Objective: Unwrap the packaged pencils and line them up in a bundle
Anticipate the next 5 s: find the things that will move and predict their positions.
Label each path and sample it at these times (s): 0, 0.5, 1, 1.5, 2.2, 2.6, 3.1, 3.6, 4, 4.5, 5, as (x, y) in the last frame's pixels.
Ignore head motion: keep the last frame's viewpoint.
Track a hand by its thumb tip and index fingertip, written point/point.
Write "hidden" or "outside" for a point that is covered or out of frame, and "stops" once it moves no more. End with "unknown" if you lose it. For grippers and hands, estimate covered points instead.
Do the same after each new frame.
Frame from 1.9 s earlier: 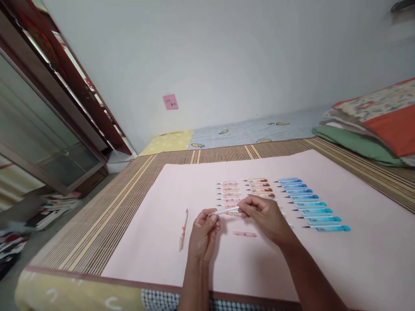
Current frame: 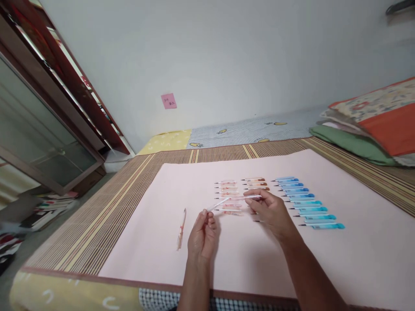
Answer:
white pen with clear grip: (219, 204) (221, 206) (224, 209) (225, 211) (227, 212) (227, 210) (227, 211) (227, 211) (225, 211) (223, 211) (220, 213)
pink patterned pen barrel: (248, 197) (245, 198) (240, 204) (242, 207) (242, 208) (244, 206) (242, 207) (242, 206) (240, 209) (239, 210) (235, 215)
left hand: (206, 212)/(206, 212) (208, 212)/(208, 214) (211, 212)/(210, 216) (214, 212)/(212, 217) (217, 213)/(215, 216) (212, 209)/(219, 218) (215, 211)/(219, 219) (217, 212)/(217, 218) (214, 212)/(214, 212) (216, 213)/(216, 213) (211, 212)/(209, 214)
right hand: (246, 198)/(244, 196) (244, 200)/(243, 197) (238, 207)/(236, 204) (239, 212)/(238, 209) (237, 211)/(238, 210) (238, 209)/(238, 208) (237, 210)/(238, 209) (236, 209)/(237, 209) (235, 208)/(239, 213) (235, 207)/(238, 212) (231, 214)/(236, 218)

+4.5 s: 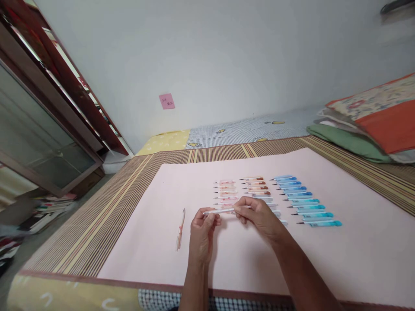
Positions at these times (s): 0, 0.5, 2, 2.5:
white pen with clear grip: (222, 211) (219, 212) (190, 228) (186, 231)
pink patterned pen barrel: (238, 209) (234, 214) (190, 240) (185, 243)
left hand: (214, 213)/(214, 212) (210, 212)/(208, 214) (178, 225)/(178, 226) (180, 229)/(181, 228)
right hand: (234, 206)/(237, 212) (230, 213)/(234, 217) (190, 235)/(191, 227) (189, 252)/(185, 230)

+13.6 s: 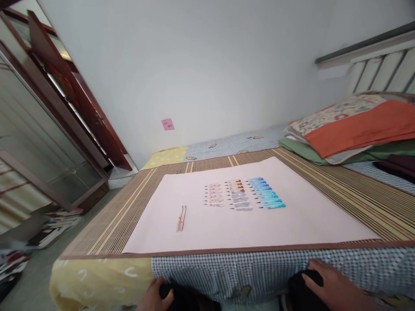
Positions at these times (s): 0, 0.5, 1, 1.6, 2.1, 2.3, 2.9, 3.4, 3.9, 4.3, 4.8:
left hand: (169, 290)/(168, 284) (174, 290)/(175, 286) (184, 283)/(182, 281) (200, 276)/(200, 273) (206, 261)/(206, 253) (189, 210)/(190, 208) (192, 201)/(192, 200) (191, 203)/(191, 201) (193, 203)/(193, 200) (200, 198)/(200, 199) (196, 201)/(196, 201)
right hand: (304, 273)/(308, 273) (301, 286)/(301, 279) (292, 275)/(296, 280) (277, 275)/(274, 274) (248, 274)/(244, 272) (230, 224)/(228, 229) (221, 201)/(218, 204) (222, 204)/(220, 206) (223, 206)/(220, 207) (218, 201)/(216, 200) (224, 201)/(222, 203)

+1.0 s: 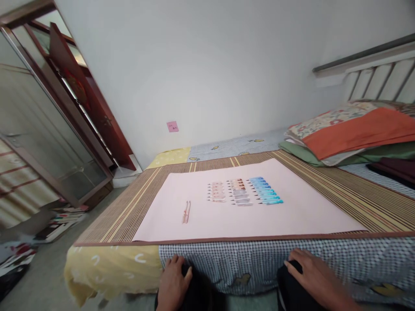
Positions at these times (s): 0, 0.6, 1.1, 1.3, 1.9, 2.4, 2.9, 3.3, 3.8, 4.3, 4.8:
white pen refill: hidden hidden hidden hidden (215, 198) (215, 198) (215, 198) (215, 198) (215, 198) (217, 201) (217, 188)
left hand: (189, 268)/(186, 267) (204, 261)/(204, 260) (209, 247)/(209, 241) (194, 203)/(195, 201) (196, 196)/(196, 195) (195, 197)/(195, 196) (197, 198)/(197, 195) (204, 193)/(204, 194) (200, 196)/(200, 196) stops
right hand: (287, 260)/(291, 265) (273, 260)/(271, 260) (247, 260)/(244, 257) (231, 216)/(229, 219) (223, 197)/(220, 200) (224, 200)/(221, 202) (225, 202)/(222, 202) (220, 196)/(219, 196) (226, 196)/(224, 199) (228, 201)/(226, 204) (226, 184)/(226, 186)

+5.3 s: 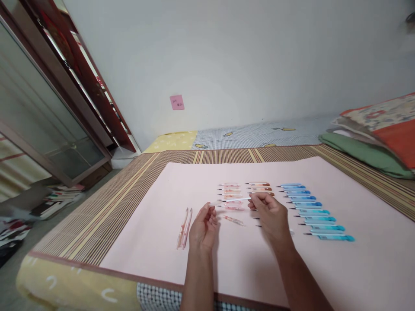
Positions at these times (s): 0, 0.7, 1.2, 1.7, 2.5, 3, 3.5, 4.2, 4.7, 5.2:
white pen refill: (237, 200) (236, 200) (232, 202) (228, 203) (210, 201) (219, 201) (224, 204) (227, 205) stops
peach patterned pen barrel: (235, 221) (235, 221) (235, 221) (235, 221) (234, 221) (249, 198) (250, 200) (245, 202) (248, 205) (248, 205)
left hand: (208, 206)/(209, 204) (210, 204)/(210, 203) (210, 203)/(210, 207) (220, 207)/(217, 202) (200, 205)/(202, 205) (205, 205)/(206, 207) (207, 204)/(209, 207) (214, 204)/(214, 205) (220, 206)/(218, 206) (222, 207)/(221, 207)
right hand: (252, 195)/(251, 198) (252, 196)/(249, 194) (248, 198)/(246, 196) (242, 199)/(242, 201) (239, 221)/(237, 223) (251, 199)/(251, 196) (251, 203)/(249, 198) (244, 203)/(243, 199) (239, 204)/(241, 205) (237, 202)/(239, 206)

